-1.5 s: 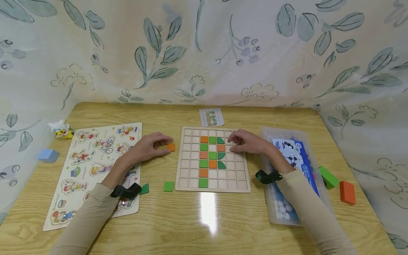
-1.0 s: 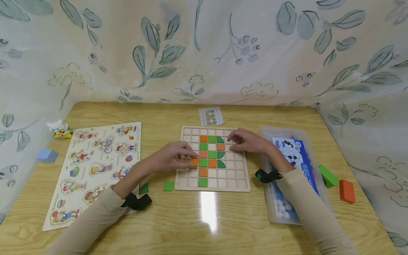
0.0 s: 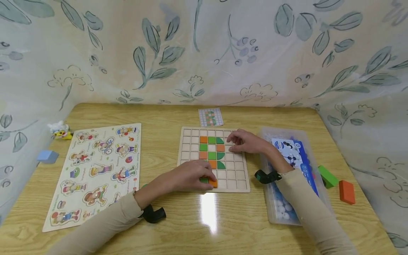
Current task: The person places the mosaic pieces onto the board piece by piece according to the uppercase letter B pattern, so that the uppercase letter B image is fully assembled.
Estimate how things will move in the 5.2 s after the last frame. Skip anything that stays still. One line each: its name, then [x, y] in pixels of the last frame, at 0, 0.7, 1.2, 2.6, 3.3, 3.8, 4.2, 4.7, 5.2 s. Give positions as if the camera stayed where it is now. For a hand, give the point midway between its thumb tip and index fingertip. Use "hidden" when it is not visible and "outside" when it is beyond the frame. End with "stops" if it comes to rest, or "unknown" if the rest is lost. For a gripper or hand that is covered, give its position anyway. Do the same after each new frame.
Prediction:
light green square tile: [168, 187] [168, 187] [168, 187] [168, 187] [168, 187] [168, 187] [168, 188] [176, 178] [221, 176]
left hand: [215, 186] [212, 184] [159, 172] [169, 185] [171, 191] [171, 191] [171, 191] [179, 183] [223, 179]

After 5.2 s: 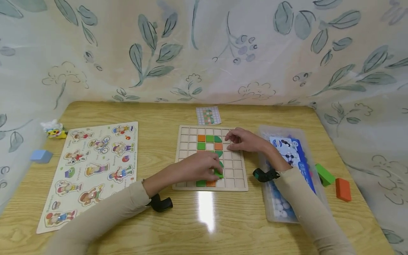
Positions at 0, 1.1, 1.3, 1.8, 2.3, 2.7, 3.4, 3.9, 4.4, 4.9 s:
left hand: [221, 179] [223, 178] [222, 178] [176, 167] [144, 185] [143, 186] [142, 192] [144, 193] [146, 190] [150, 190]

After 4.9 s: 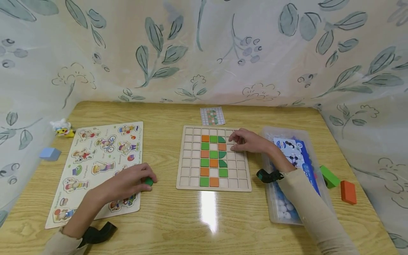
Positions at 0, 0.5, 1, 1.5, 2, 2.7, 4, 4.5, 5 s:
dark green quarter-circle tile: [149, 182] [156, 173] [177, 172] [189, 179] [205, 184] [219, 195] [225, 183] stops
left hand: [155, 188] [159, 177] [180, 173] [193, 182] [210, 188] [220, 187] [225, 188] [224, 186] [225, 184]

